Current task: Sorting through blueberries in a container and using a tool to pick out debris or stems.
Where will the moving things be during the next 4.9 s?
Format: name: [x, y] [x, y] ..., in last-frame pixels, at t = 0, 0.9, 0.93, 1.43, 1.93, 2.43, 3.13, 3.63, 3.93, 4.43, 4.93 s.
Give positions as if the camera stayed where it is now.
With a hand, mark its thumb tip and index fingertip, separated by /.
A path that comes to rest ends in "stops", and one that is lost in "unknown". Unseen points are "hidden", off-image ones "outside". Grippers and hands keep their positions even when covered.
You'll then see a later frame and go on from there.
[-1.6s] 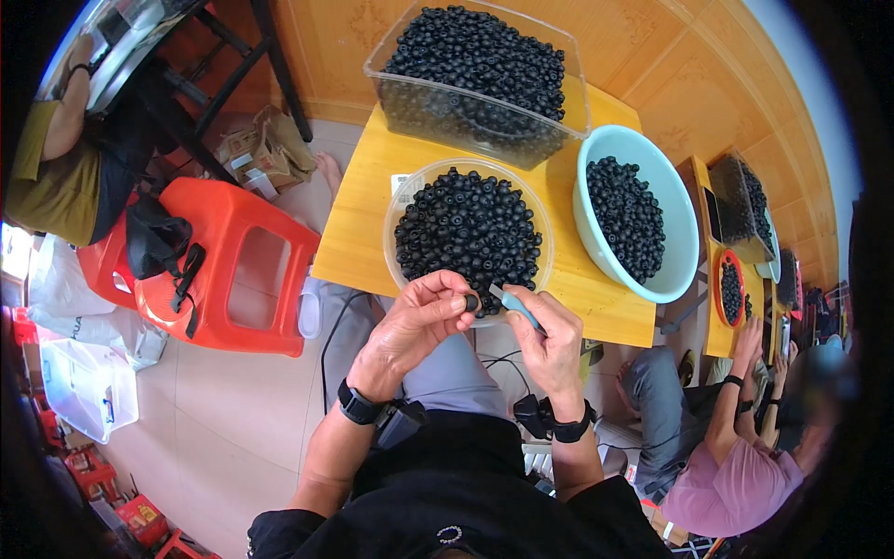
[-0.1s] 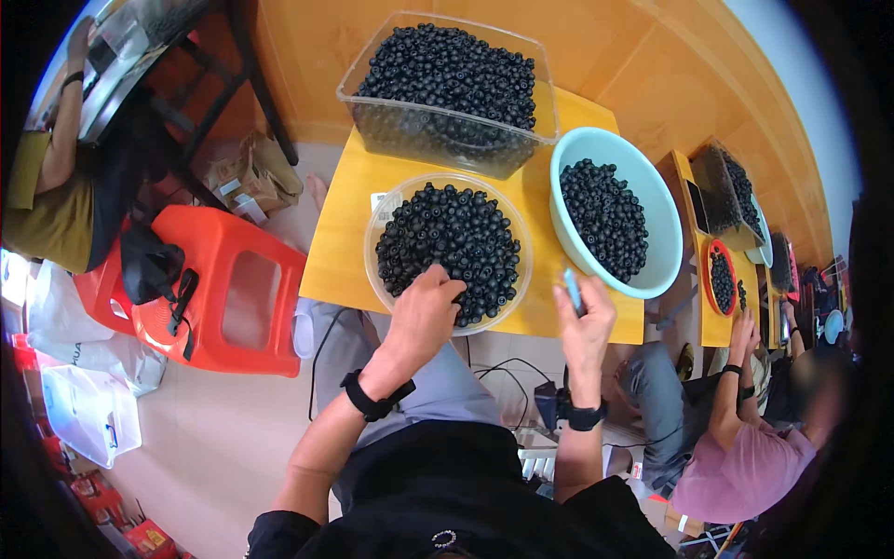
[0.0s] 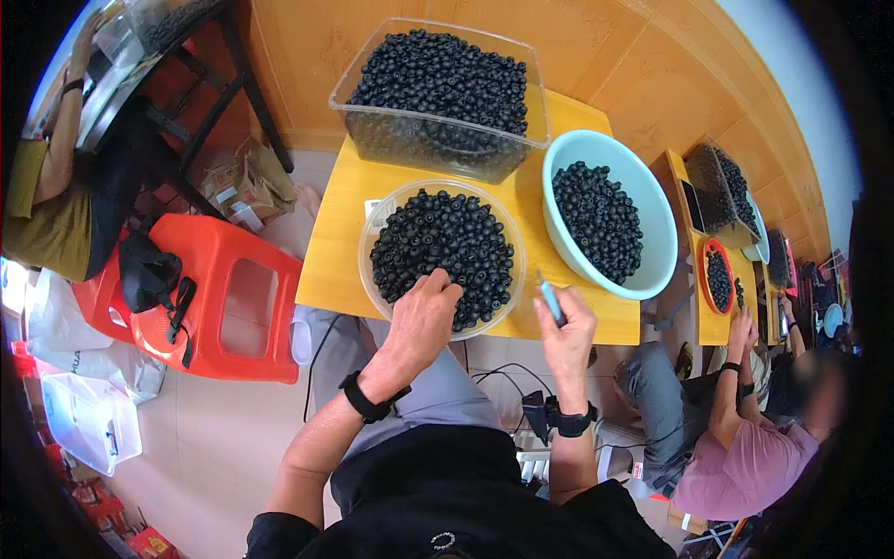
small light-blue knife: [550, 299] [493, 324] [488, 326] [467, 330] [470, 320] [462, 333] [469, 350] [617, 236] [535, 283] [532, 301] [480, 323]
left hand: [450, 309]/[456, 298] [432, 306]/[444, 293] [430, 307]/[442, 294] [436, 316]/[441, 303] [433, 323]/[436, 314] [426, 317]/[430, 306] [449, 348]/[448, 326] [421, 303]/[420, 291] [456, 291]/[462, 275] [473, 288]/[480, 279] [439, 302]/[456, 290]
right hand: [540, 303]/[546, 288] [487, 328]/[488, 308] [482, 331]/[482, 311] [464, 340]/[466, 316] [476, 327]/[478, 306] [467, 344]/[468, 319] [456, 360]/[458, 333] [605, 245]/[618, 223] [527, 287]/[531, 276] [522, 303]/[526, 294] [474, 335]/[476, 315]

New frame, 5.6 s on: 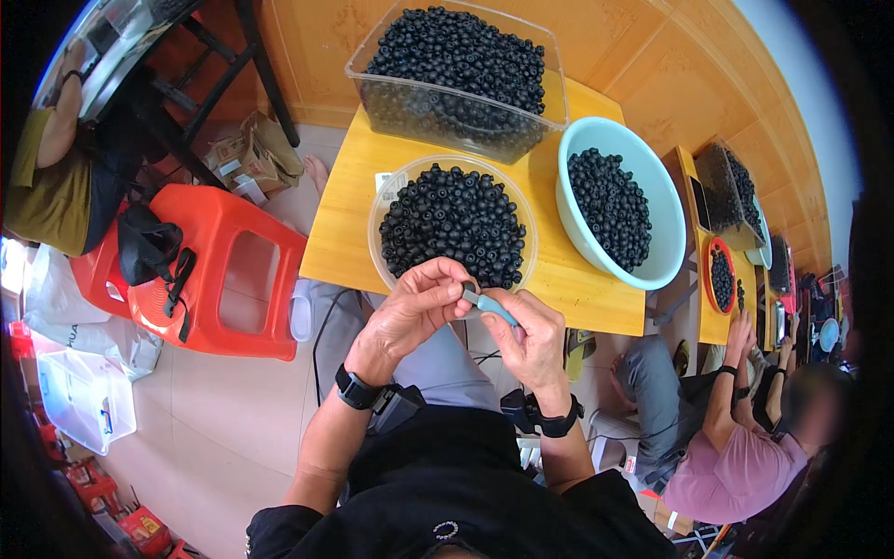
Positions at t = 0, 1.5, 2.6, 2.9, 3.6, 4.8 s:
small light-blue knife: [490, 305] [558, 296] [557, 291] [513, 294] [485, 310] [479, 316]
black berry-like bead: [468, 289] [536, 297] hidden hidden hidden hidden
black berry-like bead: hidden hidden [469, 274] [458, 280] [464, 291] [456, 298]
left hand: [456, 287]/[462, 276] [464, 306]/[464, 295] [459, 270]/[467, 266] [446, 275]/[464, 263] [452, 292]/[459, 279] [445, 298]/[447, 288]
right hand: [484, 315]/[488, 296] [529, 310]/[535, 295] [539, 290]/[536, 280] [506, 307]/[493, 295] [481, 319]/[482, 303] [473, 325]/[478, 316]

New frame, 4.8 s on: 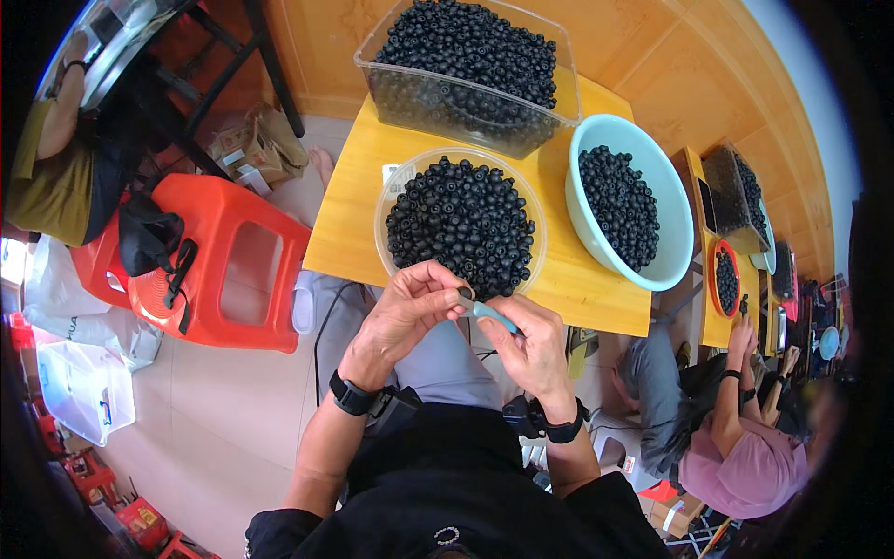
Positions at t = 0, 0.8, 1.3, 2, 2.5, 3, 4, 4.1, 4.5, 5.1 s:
small light-blue knife: [487, 313] [530, 291] [639, 241] [561, 285] [512, 299] [495, 303] [507, 300] [498, 305] [509, 315] [606, 278]
black berry-like bead: [465, 293] [506, 280] hidden hidden hidden hidden hidden hidden hidden hidden
black berry-like bead: hidden hidden hidden hidden [476, 277] [476, 283] [468, 302] [473, 311] [487, 321] hidden
left hand: [454, 293]/[456, 283] [384, 228]/[376, 195] [484, 297]/[499, 279] [490, 280]/[495, 270] [467, 280]/[476, 264] [465, 284]/[467, 274] [459, 298]/[454, 292] [462, 306]/[455, 296] [480, 319]/[478, 304] [499, 282]/[513, 269]
right hand: [481, 322]/[486, 312] [511, 297]/[518, 278] [625, 242]/[642, 220] [550, 286]/[555, 273] [500, 306]/[505, 290] [489, 312]/[493, 293] [478, 315]/[484, 288] [467, 320]/[472, 299] [479, 334]/[483, 312] [588, 279]/[597, 265]

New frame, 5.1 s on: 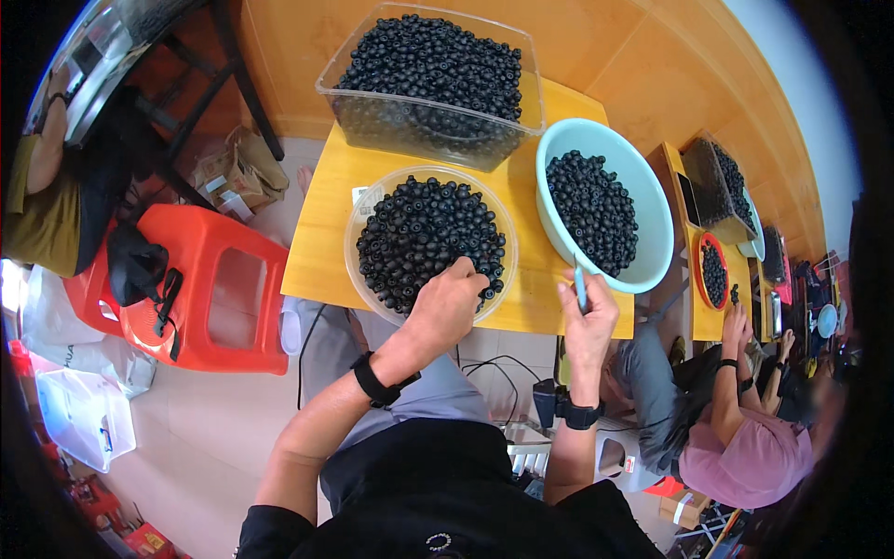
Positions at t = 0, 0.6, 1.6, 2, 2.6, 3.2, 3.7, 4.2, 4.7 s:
small light-blue knife: [580, 285] [571, 284] [467, 327] [499, 298] [473, 331] [623, 248] [571, 286] [545, 290] [465, 326]
black berry-like bead: hidden hidden [441, 312] [435, 326] [445, 343] [618, 228] hidden hidden hidden
left hand: [472, 297]/[485, 283] [461, 301]/[460, 284] [431, 315]/[430, 305] [424, 330]/[426, 319] [436, 343]/[433, 328] [449, 302]/[450, 291] [495, 302]/[500, 286] [437, 296]/[444, 281] [423, 306]/[431, 291]
right hand: [561, 288]/[570, 273] [552, 285]/[556, 270] [462, 334]/[460, 313] [495, 309]/[494, 291] [442, 346]/[448, 334] [601, 250]/[618, 231] [557, 287]/[561, 280] [531, 292]/[537, 282] [460, 333]/[461, 313]

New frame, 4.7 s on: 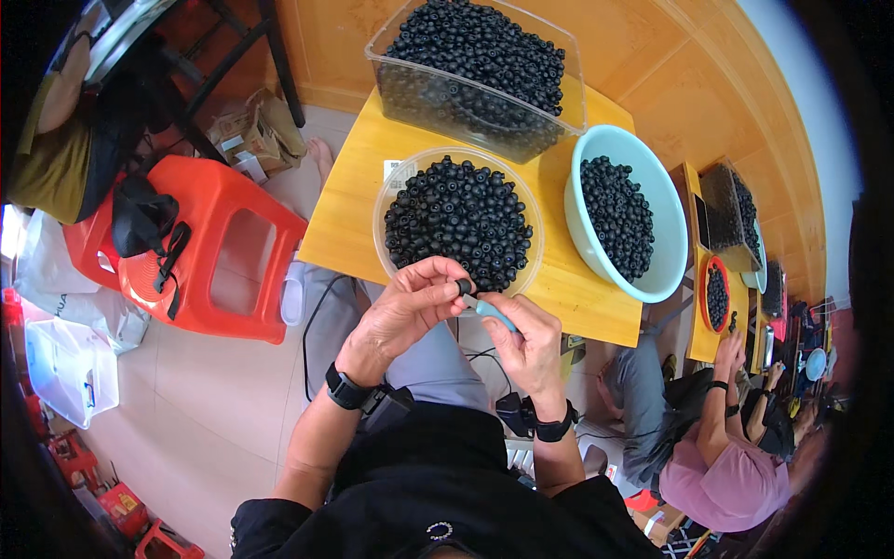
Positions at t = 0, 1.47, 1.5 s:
black berry-like bead: [462, 286] [471, 336] [473, 337]
left hand: [452, 287]/[461, 272] [466, 331]/[465, 309] [466, 335]/[466, 312]
right hand: [485, 319]/[487, 298] [470, 334]/[473, 321] [471, 337]/[473, 324]

